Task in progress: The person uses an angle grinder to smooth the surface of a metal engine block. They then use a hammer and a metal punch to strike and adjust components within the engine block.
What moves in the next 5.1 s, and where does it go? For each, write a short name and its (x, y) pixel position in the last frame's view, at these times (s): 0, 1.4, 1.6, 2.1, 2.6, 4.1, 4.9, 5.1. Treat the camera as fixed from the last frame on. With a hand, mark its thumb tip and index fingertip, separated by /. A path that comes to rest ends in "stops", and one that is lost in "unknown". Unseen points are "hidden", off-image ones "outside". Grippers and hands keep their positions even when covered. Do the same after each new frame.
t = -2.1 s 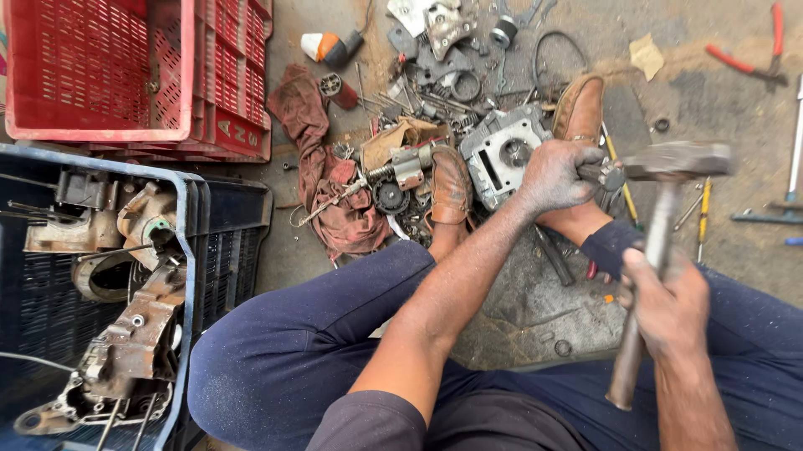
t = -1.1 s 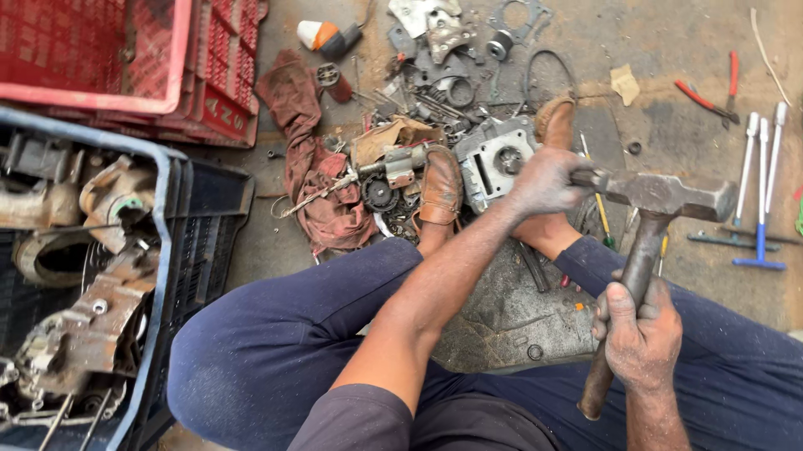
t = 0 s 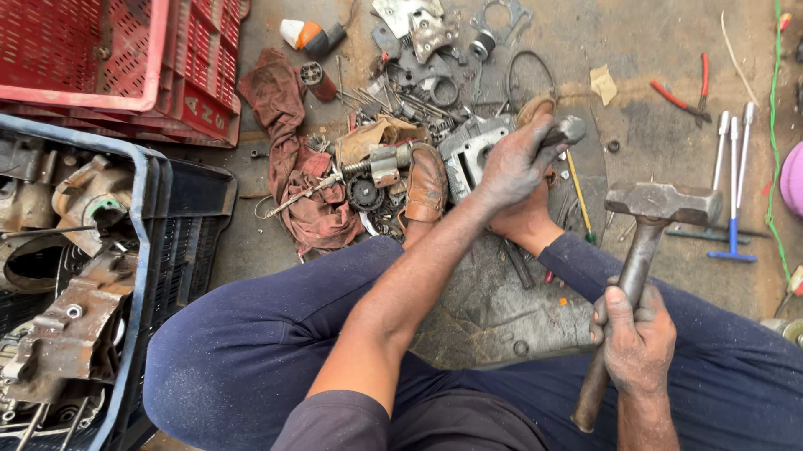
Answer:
steel sledge hammer: (637, 267) (631, 259) (631, 258) (627, 260) (629, 263) (651, 287) stops
metal punch: (540, 150) (553, 164) (552, 164) (552, 166) (551, 162) (538, 191) (548, 165) (546, 167)
left hand: (564, 153)/(560, 129) (581, 175)/(578, 157) (580, 173)/(575, 158) (581, 177)/(576, 160) (580, 170)/(572, 161) (573, 173)/(566, 168) stops
right hand: (614, 287)/(609, 285) (610, 281)/(607, 280) (611, 281)/(608, 280) (607, 283)/(603, 281) (610, 286)/(607, 285) (642, 303)/(623, 309) stops

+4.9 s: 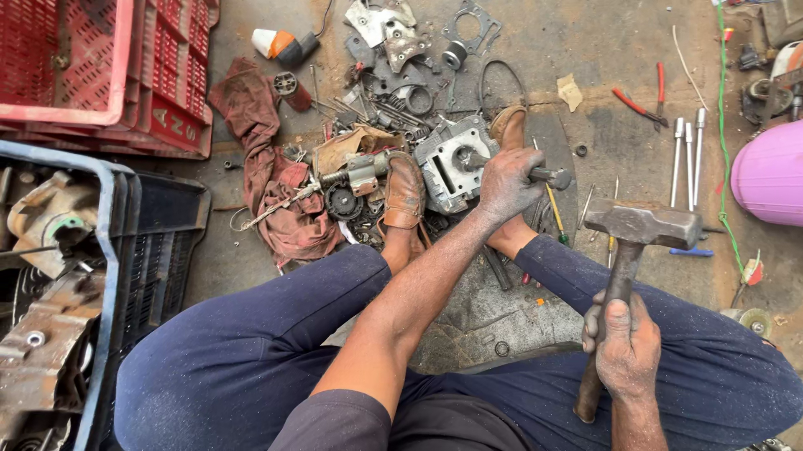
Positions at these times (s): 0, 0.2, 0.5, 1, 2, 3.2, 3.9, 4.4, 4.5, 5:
steel sledge hammer: (622, 278) (618, 278) (603, 277) (609, 259) (591, 242) (620, 280) (595, 280) (566, 291) (556, 296) (552, 299)
metal punch: (518, 170) (517, 172) (518, 168) (522, 172) (516, 168) (495, 136) (436, 125) (433, 130) (435, 134) (522, 202)
grey finned engine block: (454, 163) (454, 163) (454, 163) (454, 163) (454, 163) (449, 146) (455, 164) (455, 168) (458, 167) (451, 162)
left hand: (541, 180)/(535, 172) (540, 181)/(534, 172) (554, 175)/(539, 166) (552, 187)/(544, 173) (533, 182)/(542, 166) (508, 147)/(509, 123) (458, 147)/(477, 116) (467, 151)/(470, 118) (476, 143)/(475, 117) (564, 231)/(536, 224)
right hand: (619, 297)/(596, 303) (615, 300)/(594, 305) (601, 298)/(581, 303) (600, 280)/(583, 281) (557, 260)/(566, 266) (616, 291)/(592, 303) (593, 290)/(571, 301) (560, 296)/(552, 313) (543, 300)/(543, 316) (531, 307)/(538, 318)

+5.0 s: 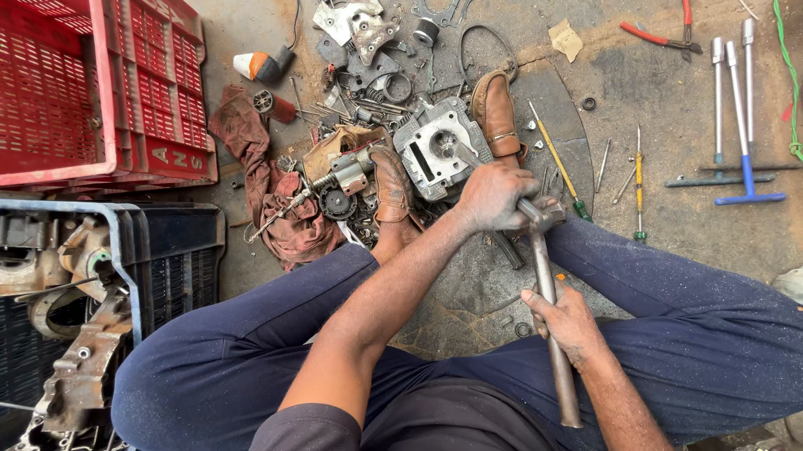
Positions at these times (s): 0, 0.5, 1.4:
steel sledge hammer: (546, 282) (543, 280) (742, 321)
metal punch: (499, 183) (494, 172) (494, 147)
left hand: (548, 208)/(519, 203) (536, 181)/(514, 183) (515, 161)/(519, 150)
right hand: (522, 292)/(533, 303) (520, 292)/(531, 303) (525, 270)/(539, 263)

